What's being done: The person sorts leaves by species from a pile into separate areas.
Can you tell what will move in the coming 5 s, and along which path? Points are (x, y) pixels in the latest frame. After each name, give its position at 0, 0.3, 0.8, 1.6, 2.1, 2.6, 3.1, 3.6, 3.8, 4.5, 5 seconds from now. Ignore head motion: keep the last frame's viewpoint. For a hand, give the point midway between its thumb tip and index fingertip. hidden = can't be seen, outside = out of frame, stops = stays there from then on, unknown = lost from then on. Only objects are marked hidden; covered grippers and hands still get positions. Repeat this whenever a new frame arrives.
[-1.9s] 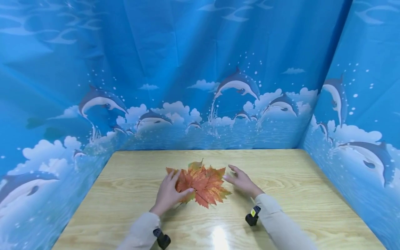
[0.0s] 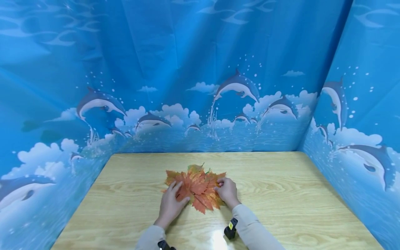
large orange-red maple leaf: (186, 185) (186, 185) (184, 187) (183, 187) (183, 188) (182, 188) (181, 188) (181, 188) (180, 187) (182, 182) (163, 174)
left hand: (184, 189) (177, 187) (172, 191) (174, 193) (174, 193) (173, 189) (172, 190) (171, 187) (172, 187) (175, 185) (151, 176)

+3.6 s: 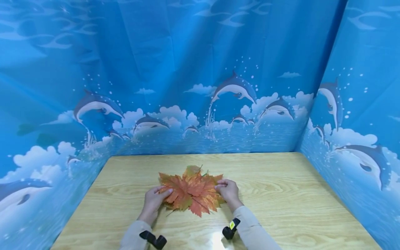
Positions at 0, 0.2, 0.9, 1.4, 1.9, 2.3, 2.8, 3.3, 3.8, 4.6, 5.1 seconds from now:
large orange-red maple leaf: (179, 190) (178, 189) (180, 183) (160, 176) (133, 187) (135, 191) stops
left hand: (169, 189) (170, 189) (173, 186) (149, 178) (116, 188) (118, 194) (121, 193) (117, 201) stops
right hand: (216, 186) (215, 186) (215, 187) (215, 187) (215, 187) (215, 187) (216, 186) (217, 185) (215, 194) (214, 199) (216, 194)

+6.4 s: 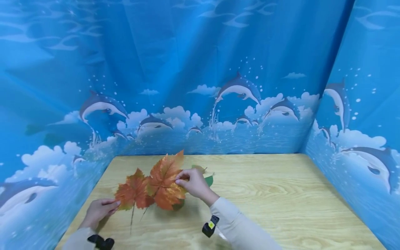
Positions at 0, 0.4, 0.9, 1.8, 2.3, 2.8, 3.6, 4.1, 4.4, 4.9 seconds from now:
large orange-red maple leaf: (166, 181) (153, 186) (154, 188) (152, 191) (152, 192) stops
right hand: (174, 182) (163, 182) (168, 179) (165, 189) (168, 186) (166, 187) (167, 190) (168, 189) (172, 181) (195, 167)

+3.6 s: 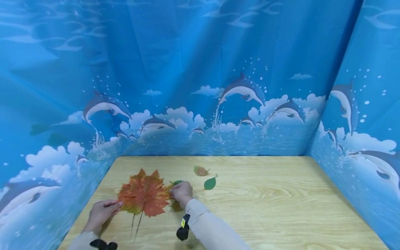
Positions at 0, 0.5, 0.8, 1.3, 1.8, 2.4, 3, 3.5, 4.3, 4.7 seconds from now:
left hand: (120, 204) (120, 204) (121, 204) (121, 204) (121, 204) (120, 204) (119, 204) (119, 204) (125, 185) (156, 173)
right hand: (169, 192) (171, 190) (175, 183) (197, 169) (214, 172) (214, 176) (213, 178) stops

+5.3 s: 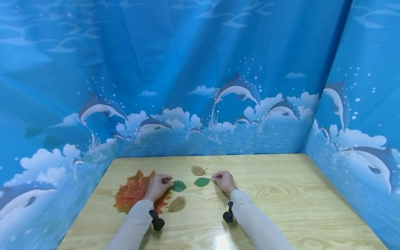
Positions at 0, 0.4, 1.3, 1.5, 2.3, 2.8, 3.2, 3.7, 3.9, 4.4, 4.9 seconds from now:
small smooth green leaf: (202, 182) (202, 182) (201, 181) (205, 179) (223, 200) stops
small dark green veined leaf: (179, 186) (179, 186) (179, 185) (179, 185) (179, 186) (179, 185) (178, 180) (194, 173) (206, 179) (215, 195) (217, 197)
left hand: (172, 182) (173, 184) (173, 185) (173, 185) (172, 185) (173, 185) (173, 181) (188, 179) (201, 187) (212, 203) (214, 206)
right hand: (212, 179) (212, 179) (212, 179) (215, 178) (235, 197) stops

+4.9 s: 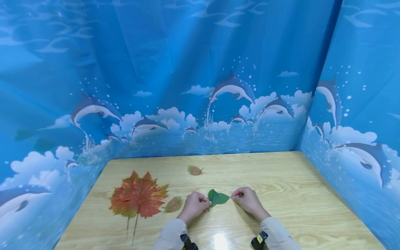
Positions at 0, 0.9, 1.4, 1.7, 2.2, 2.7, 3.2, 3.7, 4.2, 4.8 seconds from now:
left hand: (211, 205) (200, 196) (169, 196) (165, 206) (166, 209) stops
right hand: (232, 198) (232, 198) (232, 198) (232, 198) (232, 198) (232, 198) (232, 197) (219, 175) (203, 170) (200, 169)

